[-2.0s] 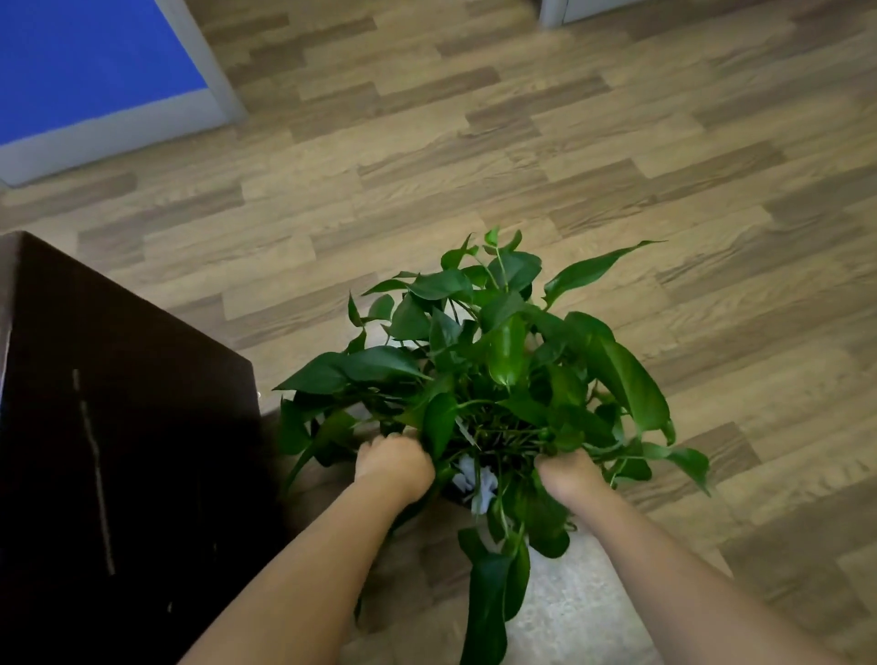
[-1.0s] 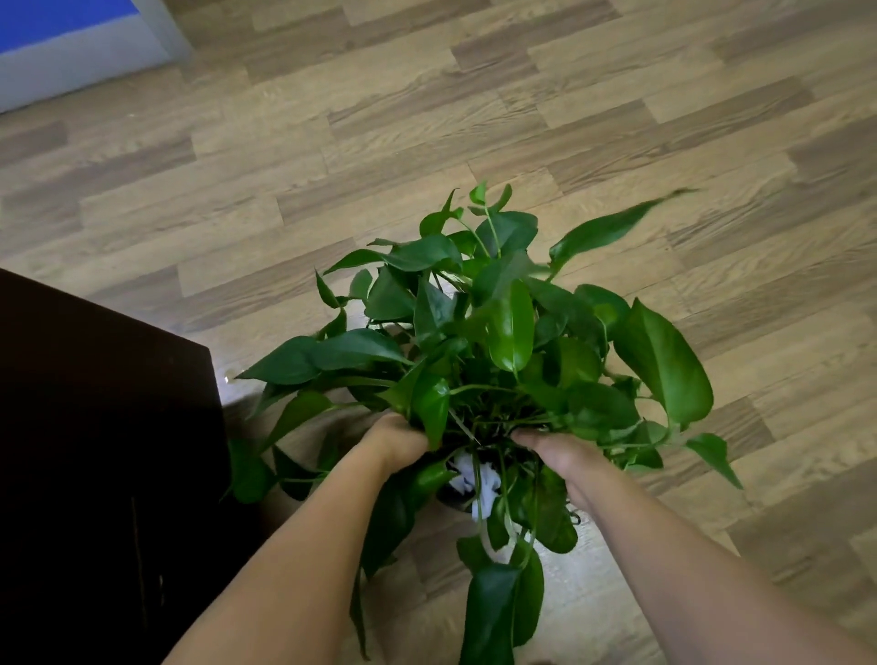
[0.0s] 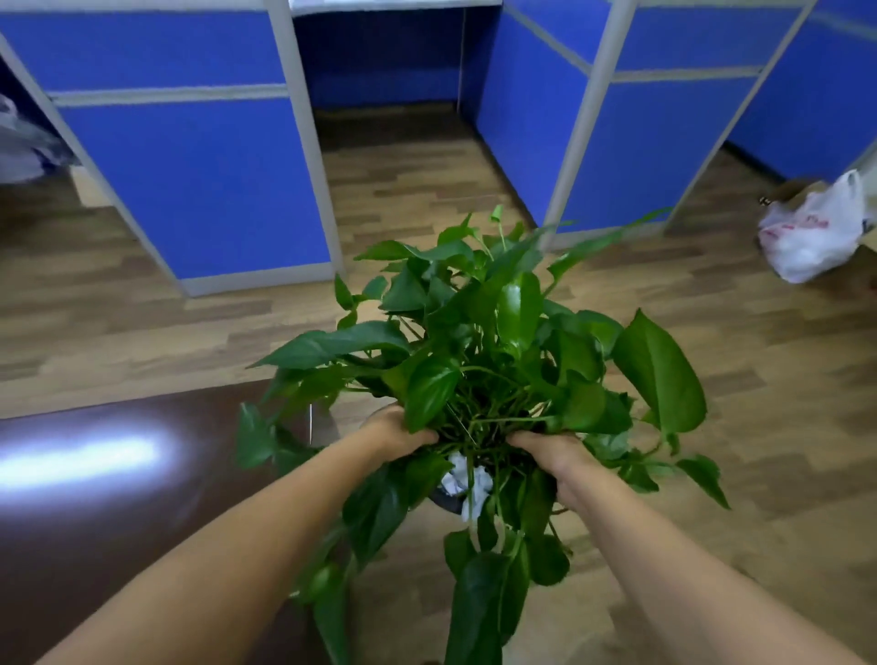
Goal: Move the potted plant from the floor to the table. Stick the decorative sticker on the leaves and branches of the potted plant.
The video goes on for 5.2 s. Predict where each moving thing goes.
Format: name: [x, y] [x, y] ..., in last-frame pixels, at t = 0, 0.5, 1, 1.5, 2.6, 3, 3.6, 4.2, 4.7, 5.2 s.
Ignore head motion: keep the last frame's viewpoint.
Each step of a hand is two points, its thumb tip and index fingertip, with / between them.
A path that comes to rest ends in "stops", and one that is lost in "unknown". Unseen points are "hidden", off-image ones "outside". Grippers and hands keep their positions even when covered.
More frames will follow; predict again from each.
potted green pothos plant: [480, 404] [348, 452] outside hidden hidden outside outside outside outside outside
left hand: [440, 435]/[431, 428] [245, 588]/[252, 563] unknown
right hand: [497, 440]/[511, 446] [394, 532]/[433, 500] outside unknown

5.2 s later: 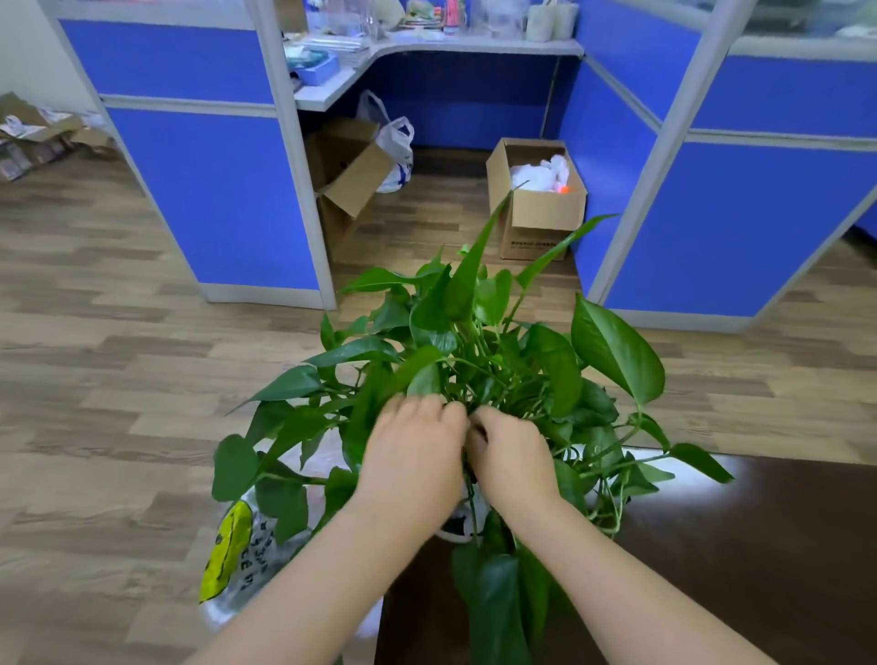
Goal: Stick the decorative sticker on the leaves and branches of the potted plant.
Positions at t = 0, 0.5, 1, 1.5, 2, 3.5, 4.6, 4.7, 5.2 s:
colorful decorative sticker: hidden [495, 438] [490, 418] [488, 446] [496, 451] [473, 440] [475, 453] stops
crumpled white tissue: [466, 513] [466, 513] [466, 513] [466, 513] [466, 513] [466, 513] [466, 513] [466, 508] [502, 478]
left hand: [442, 431]/[459, 401] [439, 428]/[444, 394] [451, 409]/[464, 396] [437, 419]/[463, 411] [441, 427]/[474, 412] [411, 471]/[420, 447] [443, 484]/[470, 459] [438, 484]/[466, 455] [484, 439]/[500, 427]
right hand: [469, 433]/[471, 443] [523, 451]/[517, 442] [509, 423]/[511, 395] [518, 440]/[513, 460] [518, 448]/[532, 440] [498, 420]/[494, 425] [484, 491]/[485, 477] [484, 497]/[479, 494] [522, 478]/[530, 492]

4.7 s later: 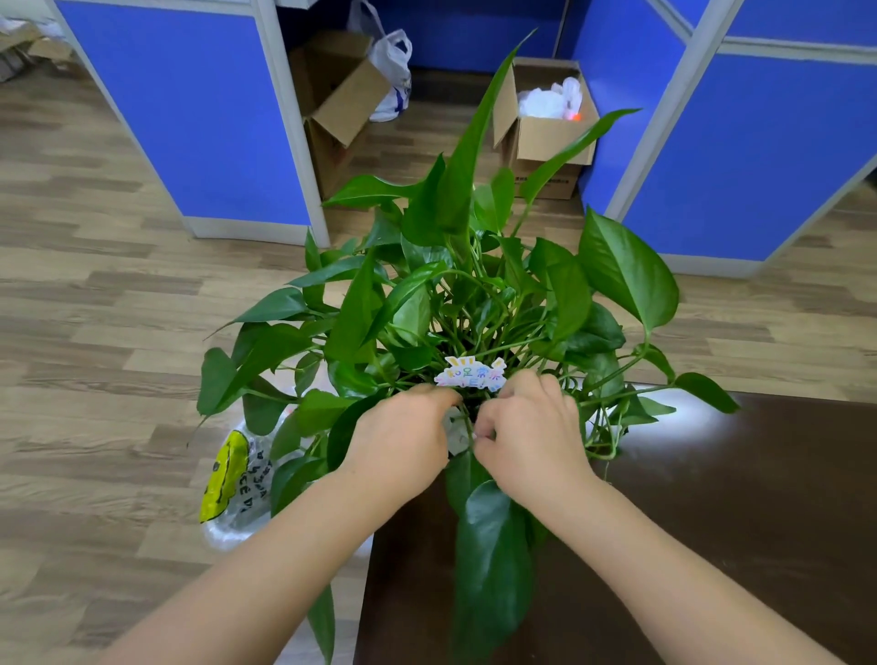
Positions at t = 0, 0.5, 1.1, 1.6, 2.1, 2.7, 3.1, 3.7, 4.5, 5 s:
crumpled white tissue: [458, 432] [496, 397] [432, 426] [435, 419] [438, 413] [446, 434] [446, 432] [445, 428] [436, 421] [421, 402]
left hand: [428, 407]/[458, 380] [478, 357]/[495, 347] [403, 430]/[406, 417] [391, 416]/[414, 397] [438, 421]/[423, 390] [389, 406]/[423, 385] [396, 410]/[427, 395] [398, 411]/[427, 398] [436, 392]/[465, 398] [408, 399]/[421, 362]
right hand: [477, 420]/[472, 419] [518, 397]/[525, 411] [439, 432]/[447, 420] [439, 400]/[438, 402] [427, 402]/[417, 408] [459, 431]/[456, 413] [468, 416]/[464, 409] [451, 413]/[451, 416] [505, 367]/[493, 358] [494, 350]/[490, 362]

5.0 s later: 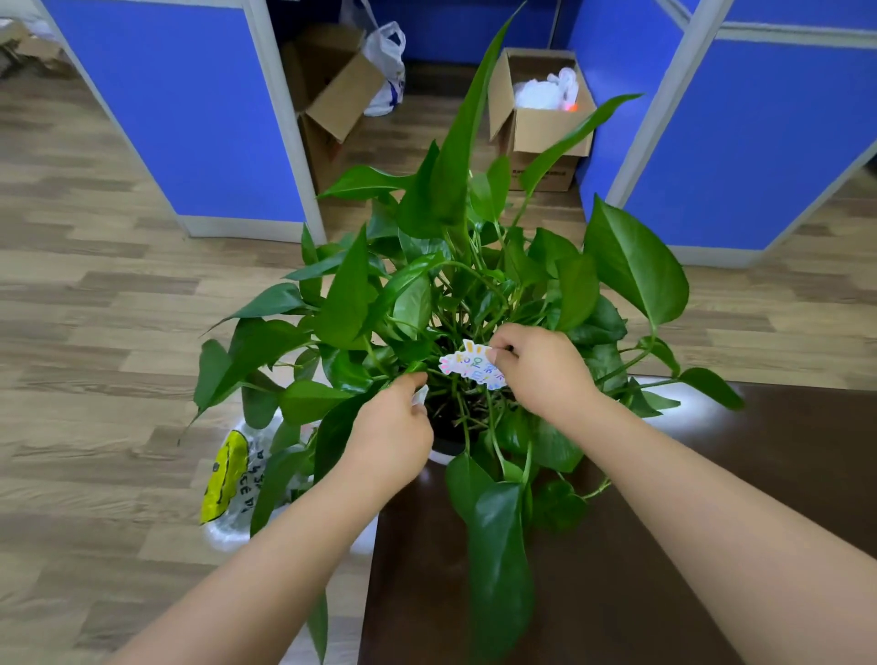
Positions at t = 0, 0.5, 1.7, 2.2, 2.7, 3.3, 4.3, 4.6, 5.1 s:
colorful decorative sticker: [473, 363] [468, 374] [461, 380] [467, 374] [468, 374] [472, 374] stops
crumpled white tissue: [421, 398] [431, 447] [439, 460] [436, 466] [438, 470] [440, 450] [321, 531] [156, 485] [169, 506]
left hand: [408, 395]/[420, 357] [427, 404]/[452, 378] [438, 415]/[462, 402] [437, 418]/[459, 410] [441, 426]/[464, 419] [440, 410]/[453, 379] [349, 460]/[357, 469] [155, 410]/[191, 440] [129, 459]/[178, 481]
right hand: [494, 343]/[490, 356] [485, 347]/[488, 348] [482, 355]/[477, 340] [472, 345]/[478, 354] [472, 341]/[476, 335] [491, 339]/[478, 323] [309, 465]/[299, 422] [87, 502]/[118, 405] [196, 504]/[172, 521]

